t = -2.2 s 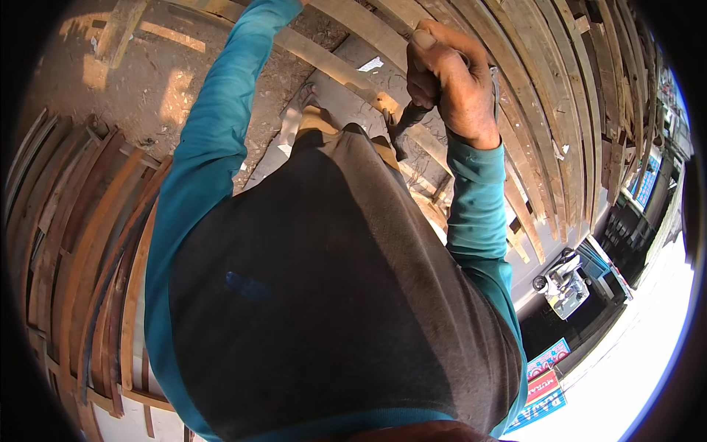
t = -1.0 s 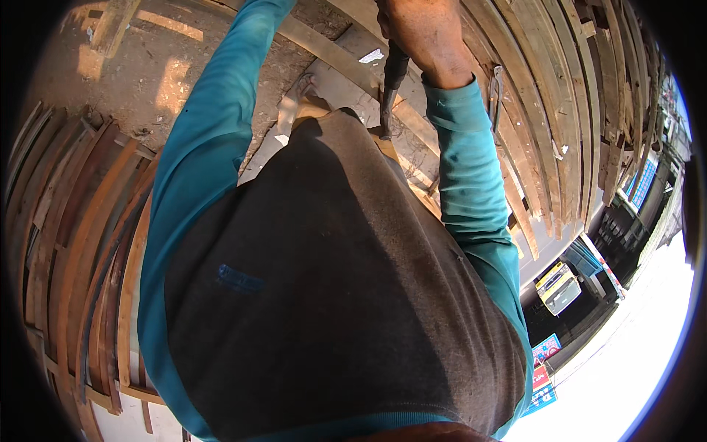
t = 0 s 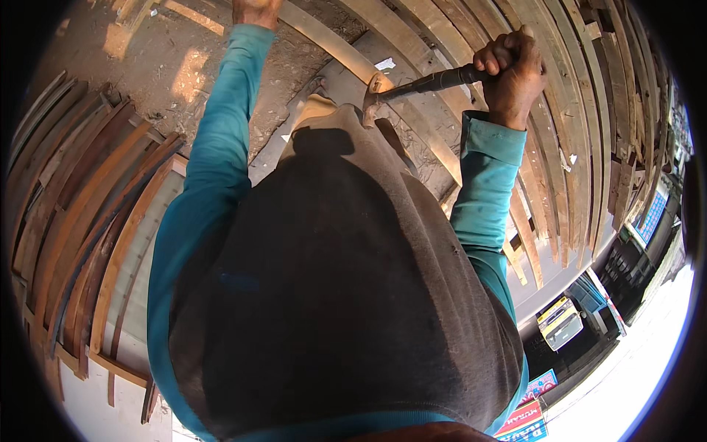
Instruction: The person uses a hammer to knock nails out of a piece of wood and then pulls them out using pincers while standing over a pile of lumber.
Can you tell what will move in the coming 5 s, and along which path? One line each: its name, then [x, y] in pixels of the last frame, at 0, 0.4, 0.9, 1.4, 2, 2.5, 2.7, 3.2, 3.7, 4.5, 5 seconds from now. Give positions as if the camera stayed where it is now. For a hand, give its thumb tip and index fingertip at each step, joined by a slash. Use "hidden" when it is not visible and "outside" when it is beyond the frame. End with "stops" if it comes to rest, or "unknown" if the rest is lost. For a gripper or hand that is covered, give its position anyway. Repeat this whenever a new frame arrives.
claw hammer with black grip: [442, 81] [435, 75] [490, 93] [481, 136] [393, 81] [332, 37] [337, 28] [336, 51] [382, 95] [522, 243] [512, 241]
short wooden block: hidden [305, 93] [332, 115] [378, 98] [384, 97] [389, 100] [392, 99] [389, 101] [382, 93] [422, 111] [403, 111]
left hand: outside [303, 126]/[282, 117] [332, 145]/[312, 130] [371, 129]/[349, 103] [383, 129]/[361, 93] [377, 130]/[365, 105] [371, 132]/[368, 101] [374, 131]/[364, 116] [376, 125]/[358, 103] [425, 132]/[415, 117] [402, 130]/[401, 123]
right hand: [529, 30]/[508, 44] [527, 42]/[516, 52] [576, 69]/[563, 79] [553, 99]/[517, 95] outside [216, 6]/[244, 4] outside outside [312, 6]/[349, 17] [555, 263]/[543, 246] [520, 262]/[519, 253]

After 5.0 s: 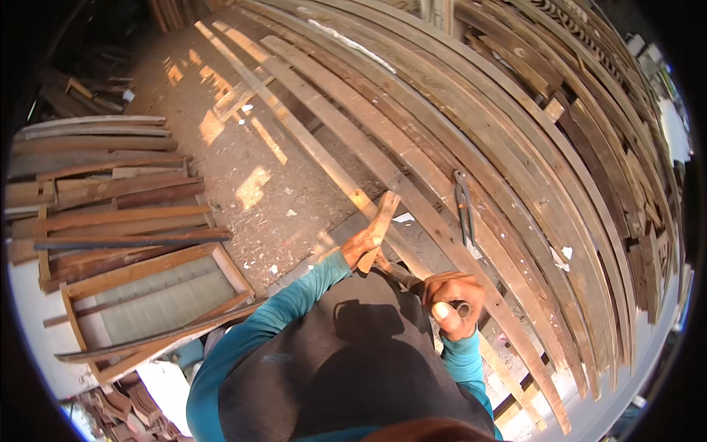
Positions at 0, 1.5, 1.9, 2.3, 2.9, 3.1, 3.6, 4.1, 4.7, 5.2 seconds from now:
claw hammer with black grip: [418, 285] [347, 125] [230, 65] [204, 60] [236, 52] [245, 53] [233, 53] [210, 47] [205, 40] [201, 44]
short wooden block: [379, 227] [260, 245] [244, 230] [217, 212] [202, 188] [200, 161] [221, 69] [229, 64] [223, 93] [218, 61]
left hand: [375, 240]/[380, 240] [264, 234]/[265, 240] [249, 230]/[249, 238] [217, 215]/[217, 222] [204, 190]/[204, 198] [200, 165]/[201, 172] [220, 72]/[224, 72] [226, 64]/[231, 65] [216, 97]/[220, 100] [231, 56]/[224, 52]
right hand: [431, 308]/[440, 308] [332, 120]/[348, 134] [234, 37]/[243, 47] [209, 26]/[213, 38] [252, 22]/[249, 32] [265, 22]/[261, 31] [245, 19]/[245, 29] [222, 10]/[223, 19] [208, 18]/[211, 25] [198, 30]/[203, 34]

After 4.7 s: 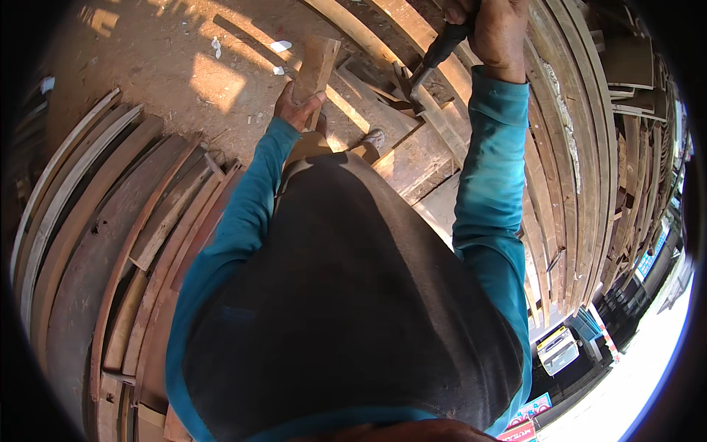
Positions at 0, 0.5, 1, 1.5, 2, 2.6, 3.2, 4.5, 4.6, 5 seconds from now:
claw hammer with black grip: [442, 46] [419, 50] [446, 70] [469, 89] [489, 108] [394, 30] [396, 41] [506, 155] [520, 176] [530, 256]
short wooden block: [315, 75] [315, 10] [337, 10] [357, 12] [374, 14] [432, 115] [411, 101] [424, 109] [421, 107] [408, 127]
left hand: [321, 99]/[295, 79] [370, 11]/outside [371, 12]/outside [394, 4]/outside [377, 20]/outside [419, 143]/[408, 107] [412, 121]/[393, 90] [419, 131]/[406, 98] [417, 128]/[399, 101] [404, 134]/[419, 141]
right hand: outside outside outside [472, 34]/[466, 69] [562, 91]/[538, 100] outside outside [584, 140]/[572, 154] [594, 184]/[576, 189] [584, 301]/[568, 294]

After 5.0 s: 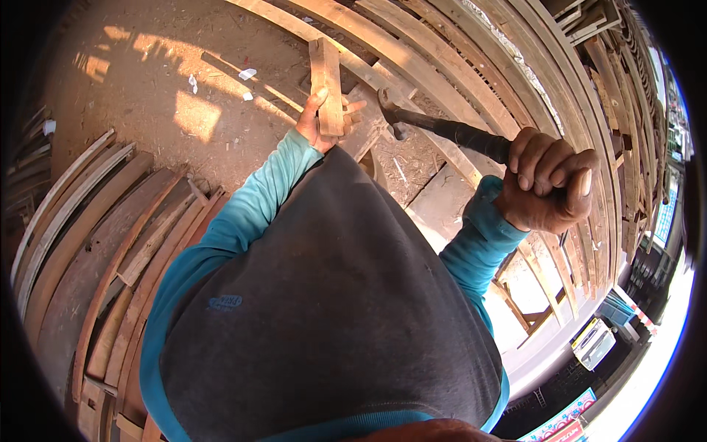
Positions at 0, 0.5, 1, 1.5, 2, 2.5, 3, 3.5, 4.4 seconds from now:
claw hammer with black grip: [470, 137] [397, 236] [405, 281] [407, 240] [306, 18] [163, 4] outside outside outside
short wooden block: [326, 86] [340, 110] [429, 188] [372, 146] [210, 99] [169, 81] [155, 18] outside hidden
left hand: [321, 91]/[345, 100] [330, 112]/[349, 126] [421, 203]/[414, 213] [356, 176]/[352, 143] [215, 114]/[206, 113] [175, 88]/[175, 94] [163, 14]/[164, 25] outside outside
right hand: [593, 176]/[564, 182] [440, 276]/[426, 279] [455, 285]/[436, 301] [432, 210]/[425, 236] outside/[350, 3] [152, 6]/[162, 2] [134, 43]/[129, 34] [125, 33]/[121, 28] outside

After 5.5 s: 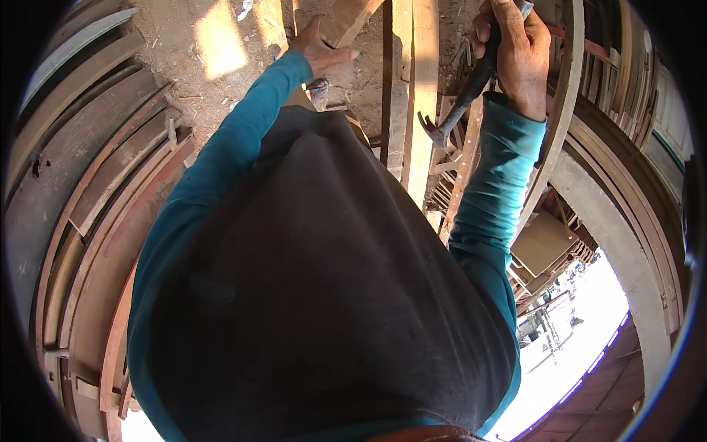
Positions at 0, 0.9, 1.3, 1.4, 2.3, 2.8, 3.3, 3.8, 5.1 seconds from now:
claw hammer with black grip: [477, 80] [448, 42] [469, 49] [466, 42] [458, 105] [459, 115] [464, 249] [371, 270] [366, 326]
short wooden block: [349, 17] [396, 107] [397, 108] [404, 108] [395, 131] [398, 119] [401, 144] [330, 193] [303, 136]
left hand: [351, 55]/[322, 18] [372, 121]/[380, 88] [377, 126]/[374, 93] [384, 125]/[379, 93] [380, 142]/[382, 108] [383, 142]/[384, 106] [386, 144]/[405, 106] [316, 179]/[345, 155] [298, 139]/[287, 103]
right hand: outside/[498, 12] outside outside outside [511, 12]/[502, 22] [535, 137]/[518, 150] [506, 268]/[492, 263] [366, 272]/[369, 263] [381, 328]/[371, 321]

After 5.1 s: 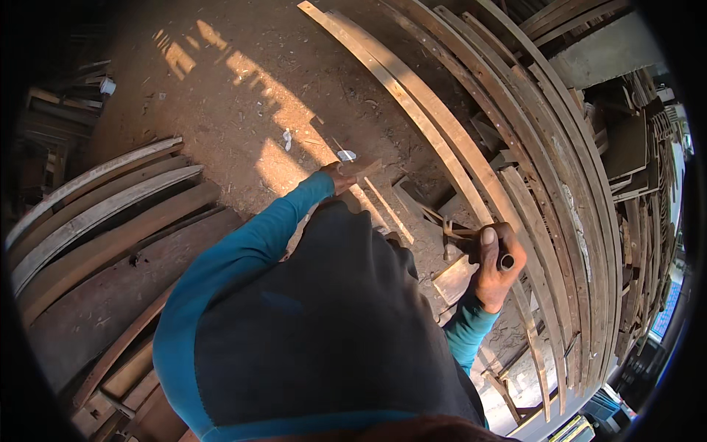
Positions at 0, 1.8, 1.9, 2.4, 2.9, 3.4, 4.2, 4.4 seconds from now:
claw hammer with black grip: [477, 245] [370, 254] [367, 273] [372, 381] [398, 386] [490, 413] [564, 321] [577, 288]
short wooden block: [356, 170] [363, 207] [364, 245] [389, 368] [531, 306] [553, 273] stops
left hand: [357, 181]/[339, 168] [349, 203]/[354, 200] [345, 232]/[360, 225] [370, 352]/[389, 336] [512, 302]/[527, 282] [537, 312]/[545, 296] [563, 327]/[562, 322] [577, 296]/[583, 278]
right hand: [489, 226]/[481, 241] [376, 231]/[393, 248] [374, 253]/[396, 276] [386, 372]/[390, 377] [413, 384]/[412, 378] [498, 409]/[497, 406] [515, 395]/[524, 385] [521, 393]/[524, 383]

